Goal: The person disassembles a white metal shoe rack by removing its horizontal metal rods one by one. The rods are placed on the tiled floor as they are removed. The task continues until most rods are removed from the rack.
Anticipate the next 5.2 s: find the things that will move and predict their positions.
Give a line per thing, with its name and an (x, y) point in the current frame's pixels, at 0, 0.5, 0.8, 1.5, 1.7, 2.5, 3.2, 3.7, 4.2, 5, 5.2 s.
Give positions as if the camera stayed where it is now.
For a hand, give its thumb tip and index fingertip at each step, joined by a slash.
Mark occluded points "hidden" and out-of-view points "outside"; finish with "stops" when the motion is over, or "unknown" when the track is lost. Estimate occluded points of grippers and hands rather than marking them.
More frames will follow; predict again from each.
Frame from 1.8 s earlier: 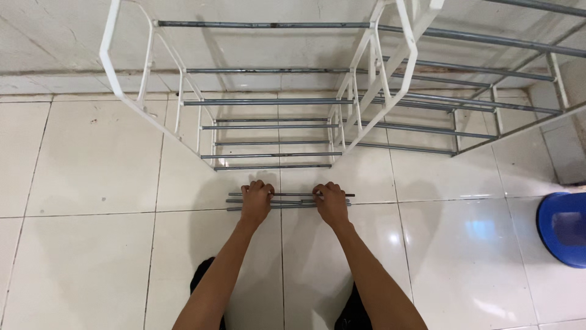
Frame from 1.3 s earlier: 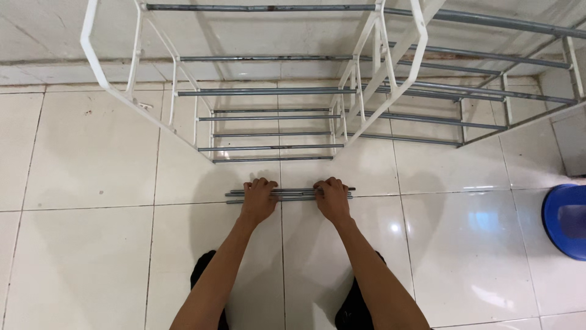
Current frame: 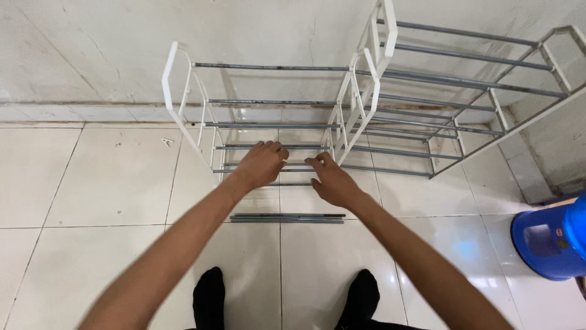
white shoe rack with grey rods: (270, 131) (270, 131) (270, 131) (264, 135) (261, 136) (264, 140) (266, 143) (260, 145) (260, 146) (256, 148) (254, 149)
grey metal rod with rust spots: (272, 67) (272, 67) (272, 67) (272, 67) (272, 67) (271, 75) (271, 80) (268, 79) (270, 80) (266, 80) (262, 84)
left hand: (282, 166)/(284, 160) (287, 159)/(290, 151) (297, 152)/(305, 141) (285, 144)/(306, 122) (279, 145)/(304, 124) (301, 110)/(313, 83) (292, 100)/(308, 81) (317, 91)/(319, 84) (309, 92)/(320, 89) (314, 90)/(315, 94) (312, 91)/(308, 100)
right hand: (314, 182)/(308, 161) (346, 180)/(342, 158) (354, 168)/(362, 154) (347, 146)/(347, 142) (347, 148)/(346, 149) (391, 96)/(377, 85) (381, 81)/(359, 85) (349, 97)/(351, 87) stops

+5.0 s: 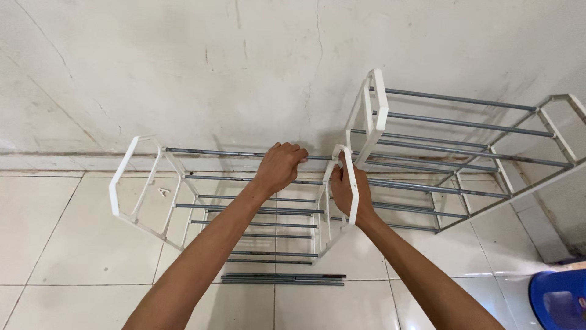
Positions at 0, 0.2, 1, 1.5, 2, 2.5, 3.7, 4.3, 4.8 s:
left hand: (300, 158)/(301, 162) (298, 158)/(294, 167) (298, 158)/(296, 164) (304, 159)/(301, 158) (296, 160)/(297, 162) (313, 161)/(309, 158) (303, 164)/(314, 163) (305, 165)/(312, 165) (291, 163)/(296, 157)
right hand: (335, 168)/(339, 153) (335, 169)/(338, 155) (335, 167)/(336, 151) (335, 167)/(337, 151) (336, 168)/(336, 154) (335, 168)/(337, 152) (341, 167)/(338, 153) (341, 171)/(343, 156) (354, 174)/(344, 164)

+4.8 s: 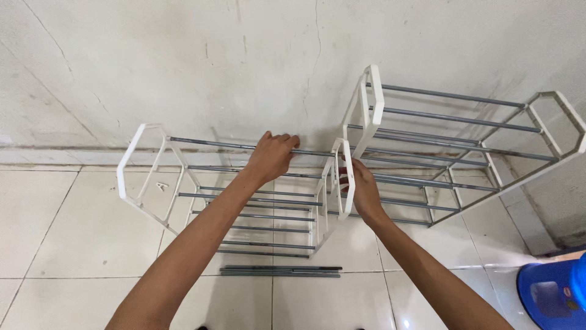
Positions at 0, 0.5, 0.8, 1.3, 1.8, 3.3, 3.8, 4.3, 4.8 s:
white shoe rack with grey rods: (249, 197) (249, 198) (253, 203) (254, 199) (266, 195) stops
grey metal rod with rust spots: (252, 147) (250, 148) (256, 151) (260, 148) (267, 148) (263, 148) stops
left hand: (291, 154)/(295, 148) (250, 152)/(249, 145) (233, 149)/(231, 142) (229, 148)/(231, 147) (238, 149)/(239, 146) (167, 149)/(172, 133) (170, 153)/(176, 142) (168, 154)/(177, 147) (171, 154)/(181, 149)
right hand: (350, 165)/(341, 156) (333, 173)/(338, 143) (305, 190)/(298, 163) (330, 212)/(322, 184) (338, 203)/(331, 178) (215, 146)/(209, 142) (217, 143)/(210, 140) (214, 143)/(205, 139) (207, 145)/(205, 140)

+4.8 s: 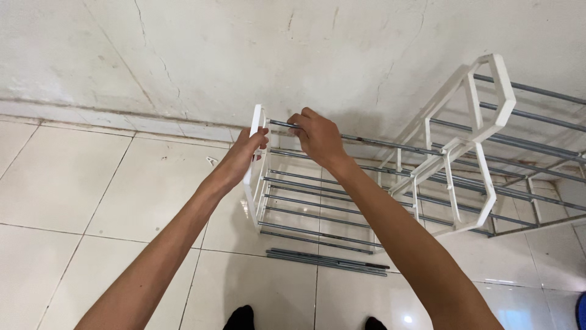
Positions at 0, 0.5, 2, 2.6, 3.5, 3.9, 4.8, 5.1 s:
white shoe rack with grey rods: (338, 186) (339, 185) (343, 190) (363, 194) stops
grey metal rod with rust spots: (353, 138) (353, 135) (352, 150) (358, 176) (344, 199) (348, 206) (343, 196) (342, 197)
left hand: (264, 137)/(264, 132) (264, 132)/(263, 132) (267, 125)/(250, 114) (283, 188)/(293, 169) (290, 203)/(299, 188) (302, 207)/(317, 179) (310, 194)/(313, 172) (306, 194)/(314, 166)
right hand: (293, 130)/(291, 125) (285, 130)/(294, 123) (301, 151)/(305, 147) (318, 179)/(315, 168) (368, 211)/(377, 211) (375, 216)/(377, 206) (374, 208)/(374, 201) (374, 207)/(373, 203)

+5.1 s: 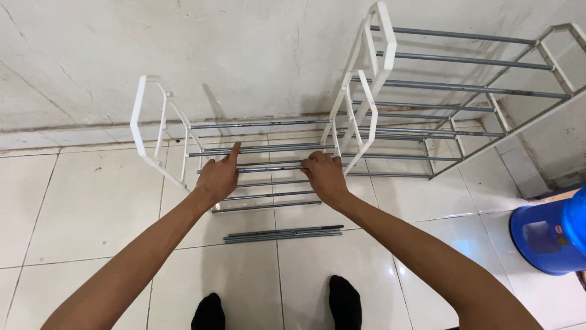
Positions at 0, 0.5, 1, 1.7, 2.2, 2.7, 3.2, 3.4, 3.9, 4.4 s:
grey metal rod with rust spots: (271, 168) (259, 178) (263, 176) (260, 205) (269, 199) (284, 203) (285, 218) stops
left hand: (235, 172)/(237, 143) (236, 184)/(235, 172) (245, 184)/(244, 183) (237, 211)/(236, 188) (245, 205)/(246, 183) (266, 206)/(266, 203) (268, 219)/(270, 217) (268, 221)/(272, 219) (271, 223)/(273, 221) (273, 222)/(275, 217)
right hand: (302, 170)/(303, 167) (292, 179)/(292, 176) (298, 173)/(297, 170) (300, 201)/(296, 196) (307, 198)/(305, 195) (316, 204)/(317, 198) (319, 217)/(316, 214) stops

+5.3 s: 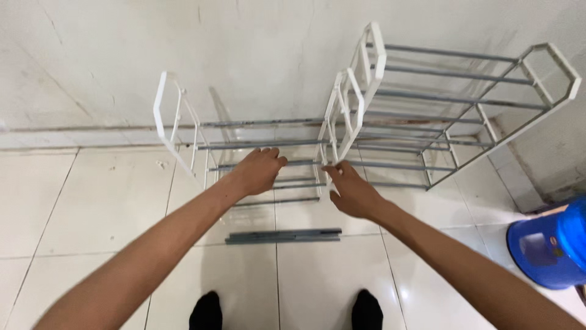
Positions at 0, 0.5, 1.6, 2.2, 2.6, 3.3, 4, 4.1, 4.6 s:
white shoe rack with grey rods: (262, 148) (264, 146) (250, 152) (249, 154) stops
grey metal rod: (264, 144) (266, 141) (254, 148) stops
left hand: (270, 174)/(279, 167) (284, 151)/(294, 126) (305, 152)/(305, 148) (302, 149)/(307, 150) (304, 150)/(304, 157) (302, 156)/(310, 154) (313, 155)/(314, 150) (312, 155)/(313, 151) (310, 154)/(308, 161)
right hand: (333, 194)/(324, 168) (341, 175)/(337, 148) (328, 154)/(327, 153) (326, 151)/(322, 161) (326, 151)/(324, 161) (326, 154)/(322, 166) (327, 154)/(323, 168) (326, 154)/(325, 165) (326, 156)/(327, 157)

